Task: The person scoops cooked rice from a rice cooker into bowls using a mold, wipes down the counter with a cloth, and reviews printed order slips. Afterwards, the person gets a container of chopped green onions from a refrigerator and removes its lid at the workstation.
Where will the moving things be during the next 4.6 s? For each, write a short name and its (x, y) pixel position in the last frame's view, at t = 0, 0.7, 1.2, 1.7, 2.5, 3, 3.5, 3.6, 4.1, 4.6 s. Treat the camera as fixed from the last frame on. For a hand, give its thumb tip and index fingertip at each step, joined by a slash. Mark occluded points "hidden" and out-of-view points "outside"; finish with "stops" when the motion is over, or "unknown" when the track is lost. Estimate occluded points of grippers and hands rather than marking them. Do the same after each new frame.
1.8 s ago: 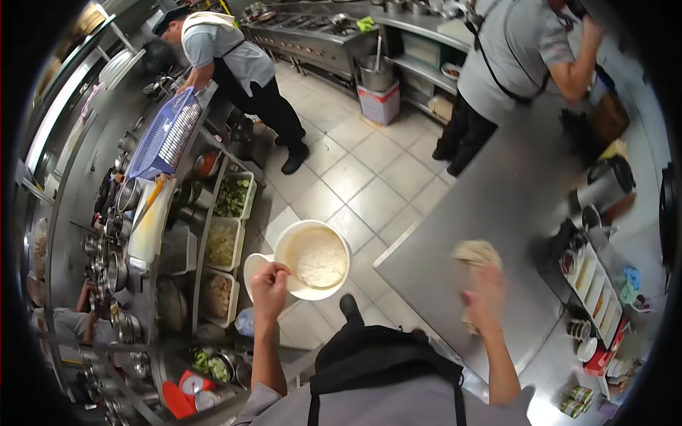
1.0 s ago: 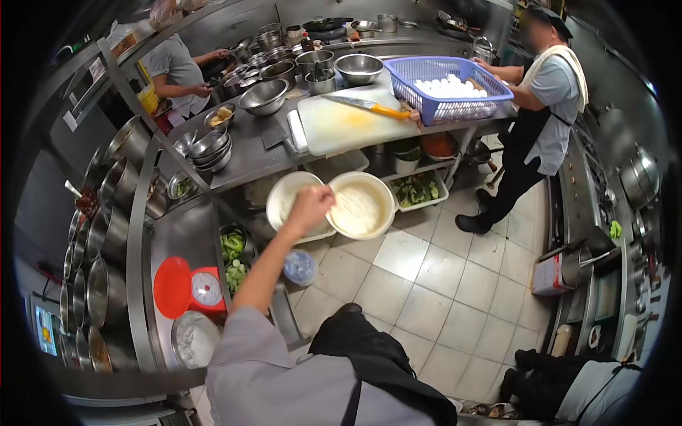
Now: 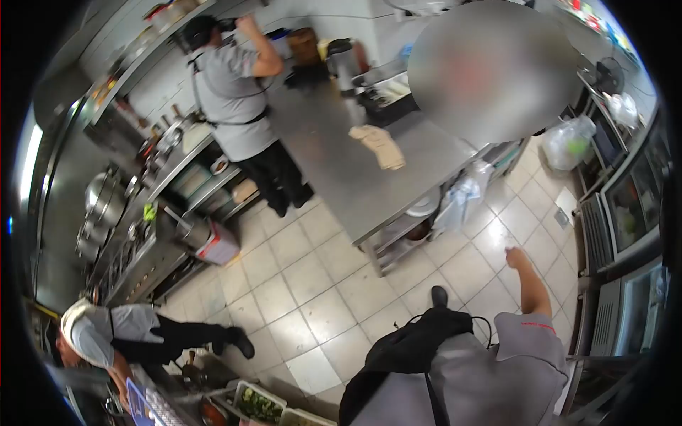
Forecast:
printed order slip: hidden outside outside outside outside (545, 12) (553, 31) (550, 31) (552, 39) outside
long printed order slip: hidden hidden outside outside outside (552, 8) (558, 19) (557, 21) (555, 25) (552, 38)

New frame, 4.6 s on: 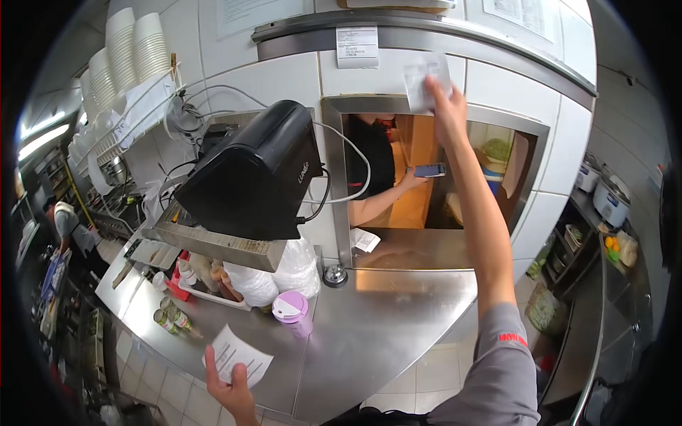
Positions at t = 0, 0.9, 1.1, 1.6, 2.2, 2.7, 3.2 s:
printed order slip: (427, 82) (405, 42) (405, 42) hidden hidden hidden hidden
long printed order slip: (239, 357) (218, 415) (203, 409) (132, 425) (95, 368) (74, 332) (77, 249)
left hand: (236, 373)/(203, 351) (229, 418)/(200, 408) (217, 411)/(195, 395) outside/(143, 419) unknown
right hand: (429, 82)/(429, 83) (414, 219)/(391, 220) (253, 387)/(247, 377) outside (105, 361)/(103, 361) (83, 328)/(80, 326) (86, 253)/(85, 248)

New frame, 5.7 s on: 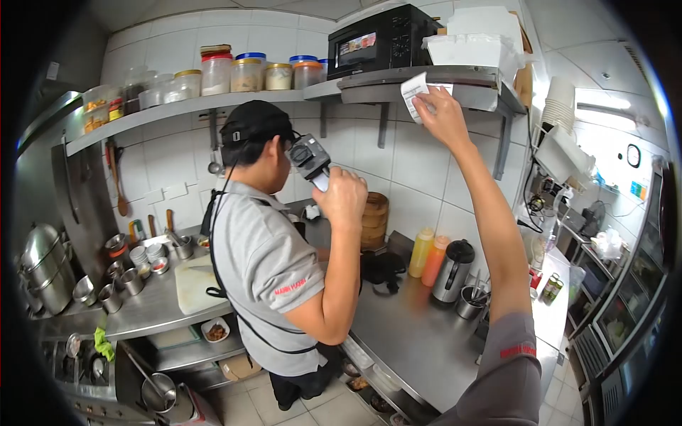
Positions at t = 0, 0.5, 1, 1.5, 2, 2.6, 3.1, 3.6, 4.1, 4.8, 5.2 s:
beige wiping cloth: (499, 369) (499, 369) (499, 369) (499, 369) (499, 369) (499, 369) (499, 369) (500, 357) (568, 319) (564, 259) (553, 259)
long printed order slip: hidden hidden (445, 101) (515, 129) hidden hidden hidden hidden hidden hidden hidden

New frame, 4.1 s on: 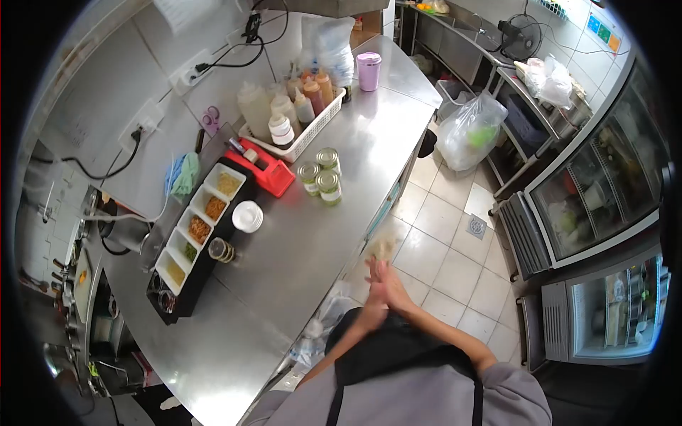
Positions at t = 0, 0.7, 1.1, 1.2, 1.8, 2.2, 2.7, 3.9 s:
beige wiping cloth: (383, 248) (435, 96) (399, 104) (398, 97) (331, 58) (362, 43) (386, 80) (362, 126)
left hand: (363, 285)/(363, 273) (414, 164)/(400, 170) (399, 110)/(391, 116) (399, 95)/(391, 101) (409, 100)/(402, 109) (420, 78)/(416, 90) (425, 90)/(417, 94) (351, 163)/(307, 168)
right hand: (388, 262)/(376, 257) (441, 91)/(442, 88) (408, 89)/(401, 86) (403, 85)/(395, 80) (335, 46)/(331, 45) (365, 34)/(363, 31) (398, 71)/(389, 64) (347, 161)/(315, 144)

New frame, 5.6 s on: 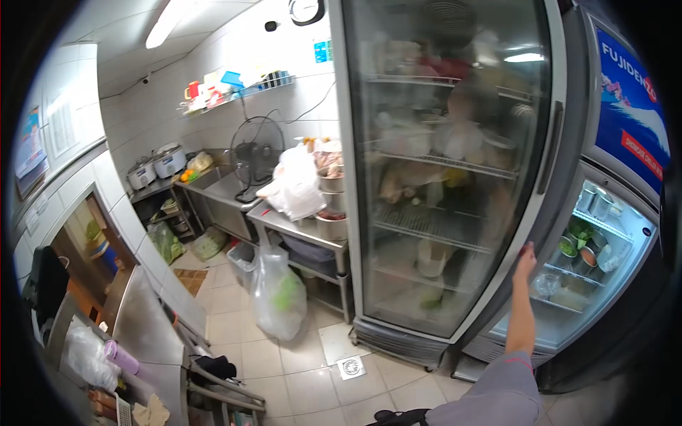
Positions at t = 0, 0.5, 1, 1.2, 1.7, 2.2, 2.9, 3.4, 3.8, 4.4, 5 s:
glass refrigerator door: (442, 176) (444, 181) (401, 199) (264, 175) (225, 148) (321, 78) stops
mayonnaise jar with blue label and gold lid: hidden hidden hidden (431, 59) (396, 58) (391, 52) (451, 40) (460, 50) (459, 50) (395, 55) hidden
plastic container of chopped green onions: hidden hidden hidden hidden hidden hidden (401, 65) (399, 64) (397, 59) (425, 141) (448, 379)
round gold lid: hidden hidden hidden hidden hidden hidden hidden hidden (396, 37) (397, 131) (446, 349)
left hand: outside/(238, 418) (325, 408)/(306, 392) (392, 395)/(375, 369) (302, 402)/(307, 370) (317, 341)/(272, 334) (391, 76)/(371, 62) (413, 45)/(401, 42) (411, 54)/(401, 49) (409, 44)/(385, 37) (428, 161)/(377, 134) (464, 380)/(418, 369)
right hand: (528, 240)/(520, 246) (526, 245)/(518, 243) (521, 255)/(515, 256) (491, 166)/(492, 153) (384, 53)/(393, 36) (387, 32)/(391, 26) (451, 24)/(465, 17) (466, 28)/(476, 23) (466, 26)/(478, 22) (382, 41)/(394, 32) (472, 309)/(457, 285)

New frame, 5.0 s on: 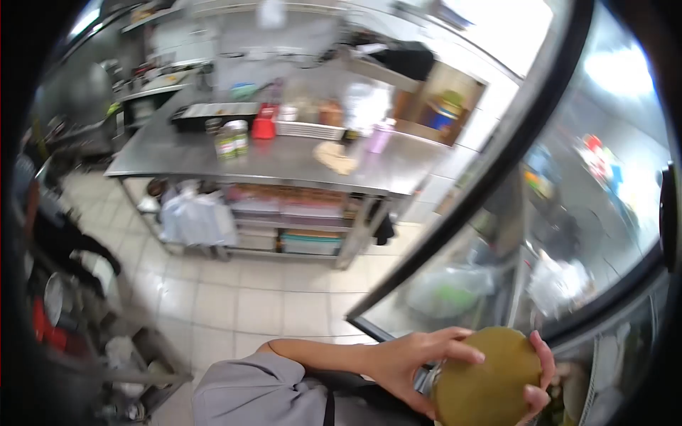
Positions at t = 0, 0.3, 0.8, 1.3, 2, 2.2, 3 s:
glass refrigerator door: (543, 224) (543, 224) (452, 250) hidden hidden hidden hidden
plastic container of chopped green onions: (453, 386) (241, 266) (205, 228) (216, 179) (218, 161) (220, 156) (230, 144)
round gold lid: (488, 378) (270, 254) (223, 219) (233, 170) (209, 127) (213, 122) (260, 116)
left hand: (431, 410)/(483, 348) (211, 276)/(242, 253) (187, 224)/(205, 214) (200, 177)/(212, 172) (214, 150)/(231, 152) (220, 143)/(235, 147) (213, 140)/(227, 142)
right hand: (528, 390)/(552, 366) (246, 318)/(276, 266) (353, 264)/(364, 256) (321, 249)/(325, 249) (209, 142)/(203, 126) (213, 135)/(202, 123) (255, 114)/(252, 126)

